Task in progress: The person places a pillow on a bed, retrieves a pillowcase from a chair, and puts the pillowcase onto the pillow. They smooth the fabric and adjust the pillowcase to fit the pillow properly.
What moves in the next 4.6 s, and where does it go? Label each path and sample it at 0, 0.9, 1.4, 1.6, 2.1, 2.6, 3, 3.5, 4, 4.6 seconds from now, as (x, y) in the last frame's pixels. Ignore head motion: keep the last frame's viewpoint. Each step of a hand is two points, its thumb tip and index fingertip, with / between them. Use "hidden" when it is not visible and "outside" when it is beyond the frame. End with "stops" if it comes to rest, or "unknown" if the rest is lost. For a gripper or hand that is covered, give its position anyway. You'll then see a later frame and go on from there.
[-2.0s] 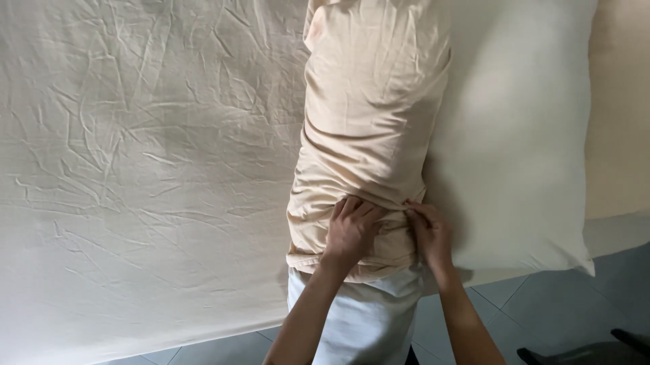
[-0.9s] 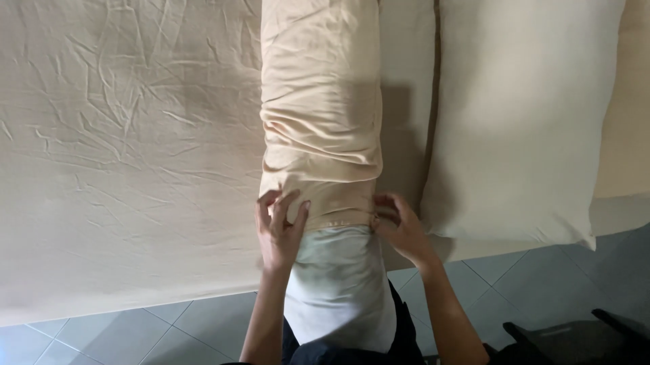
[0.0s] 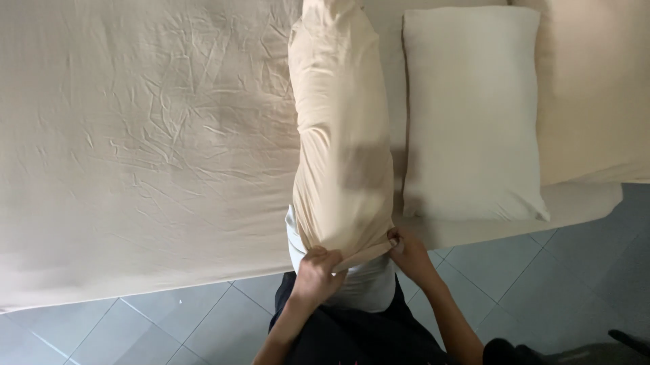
white bolster pillow: (357, 284) (309, 266) (305, 269) (299, 281) (341, 265) (302, 254) (308, 257) (296, 261) (292, 261) (298, 265)
beige bolster pillowcase: (343, 137) (372, 94) (345, 102) (347, 117) (357, 106) (356, 97) (352, 91) (336, 112) (330, 123) (350, 129)
left hand: (345, 266)/(341, 260) (372, 239)/(360, 248) (374, 245)/(378, 259) (389, 265)/(390, 280) (320, 242)/(311, 251) (363, 282)/(356, 286) (391, 295)/(377, 304) (357, 270)/(340, 285) (232, 259)/(235, 278) (236, 258)/(214, 253)
right hand: (381, 252)/(387, 233) (384, 176)/(382, 169) (339, 181)/(337, 173) (357, 230)/(356, 226) (395, 181)/(395, 171) (334, 170)/(340, 174) (318, 162)/(336, 159) (367, 185)/(383, 185) (346, 207)/(367, 219) (358, 217)/(356, 213)

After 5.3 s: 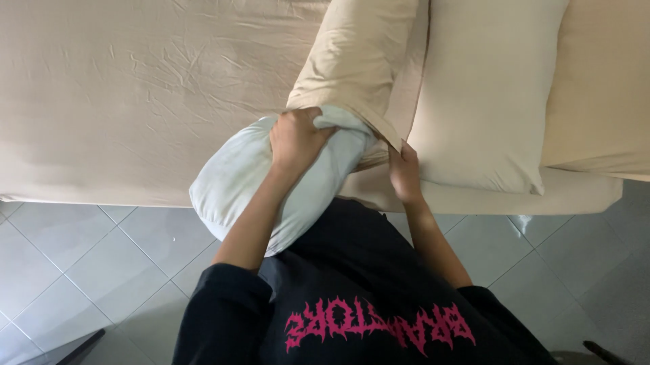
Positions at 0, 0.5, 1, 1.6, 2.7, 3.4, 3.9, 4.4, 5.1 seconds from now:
white bolster pillow: (279, 182) (318, 172) (291, 174) (330, 138) (367, 183) (379, 159) (321, 134) (338, 185) (340, 188)
beige bolster pillowcase: (357, 61) (372, 55) (339, 74) (357, 35) (397, 42) outside outside (375, 41) (379, 48)
left hand: (332, 129)/(320, 121) (317, 97)/(310, 107) (254, 108)/(251, 121) (323, 144)/(299, 150) (320, 110)/(314, 110) (352, 68)/(350, 59) (288, 83)/(275, 107) (358, 159)/(329, 153) (330, 140)/(320, 150)
right hand: (388, 142)/(386, 146) (385, 144)/(383, 151) (364, 174)/(362, 173) (403, 69)/(401, 67) (418, 132)/(422, 134) (395, 49)/(385, 41) (396, 42)/(386, 44) (422, 127)/(429, 102) (401, 141)/(405, 143)

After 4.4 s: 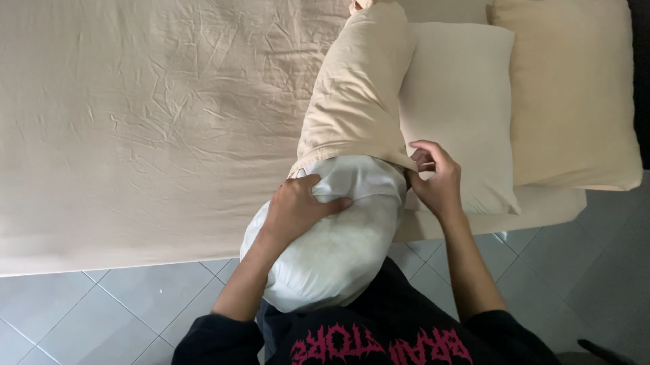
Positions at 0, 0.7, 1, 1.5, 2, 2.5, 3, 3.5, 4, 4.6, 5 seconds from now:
white bolster pillow: (330, 231) (332, 233) (307, 231) (314, 214) (289, 210) (298, 214) (328, 209) (334, 210) (331, 230) (329, 201) (319, 186)
beige bolster pillowcase: (357, 91) (362, 99) (357, 108) (344, 98) (334, 105) (331, 108) (372, 105) (365, 103) (359, 114) (349, 104) (364, 100)
left hand: (349, 207)/(320, 199) (320, 187)/(311, 196) (349, 232)/(319, 193) (323, 245)/(280, 194) (264, 211)/(237, 206) (285, 222)/(265, 217) (319, 184)/(301, 165) (351, 213)/(322, 173) (321, 192)/(300, 192) (346, 223)/(305, 186) (332, 173)/(280, 167)
right hand: (406, 169)/(412, 147) (388, 183)/(392, 185) (358, 194)/(368, 215) (375, 182)/(368, 173) (348, 180)/(356, 177) (337, 178)/(337, 184) (390, 174)/(392, 170) (382, 163)/(377, 166) (354, 207)/(354, 194) (369, 164)/(357, 179) (367, 198)/(366, 189)

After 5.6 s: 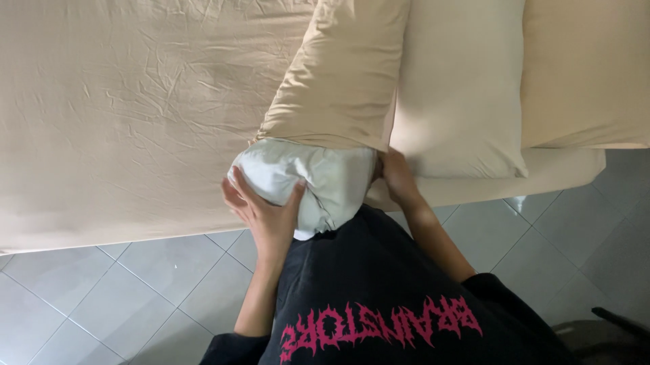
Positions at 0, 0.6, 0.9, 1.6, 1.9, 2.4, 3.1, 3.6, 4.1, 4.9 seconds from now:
white bolster pillow: (310, 182) (404, 203) (380, 221) (384, 179) (372, 188) (364, 172) (348, 179) (363, 282) hidden hidden
beige bolster pillowcase: (340, 79) (386, 81) (392, 88) (393, 76) (378, 80) (380, 80) (375, 82) (374, 134) (332, 89) (330, 78)
left hand: (303, 181)/(237, 166) (404, 194)/(387, 133) (372, 189)/(364, 196) (397, 167)/(374, 143) (361, 175)/(332, 160) (364, 149)/(348, 138) (343, 156)/(330, 144) (326, 267)/(337, 255) (307, 71)/(296, 81) (313, 68)/(304, 78)
right hand: (379, 149)/(366, 156) (414, 136)/(412, 138) (395, 210)/(401, 199) (418, 205)/(432, 212) (434, 169)/(440, 165) (400, 186)/(415, 204) (397, 181)/(407, 201) (398, 156)/(402, 145) (370, 86)/(368, 88) (379, 82)/(373, 93)

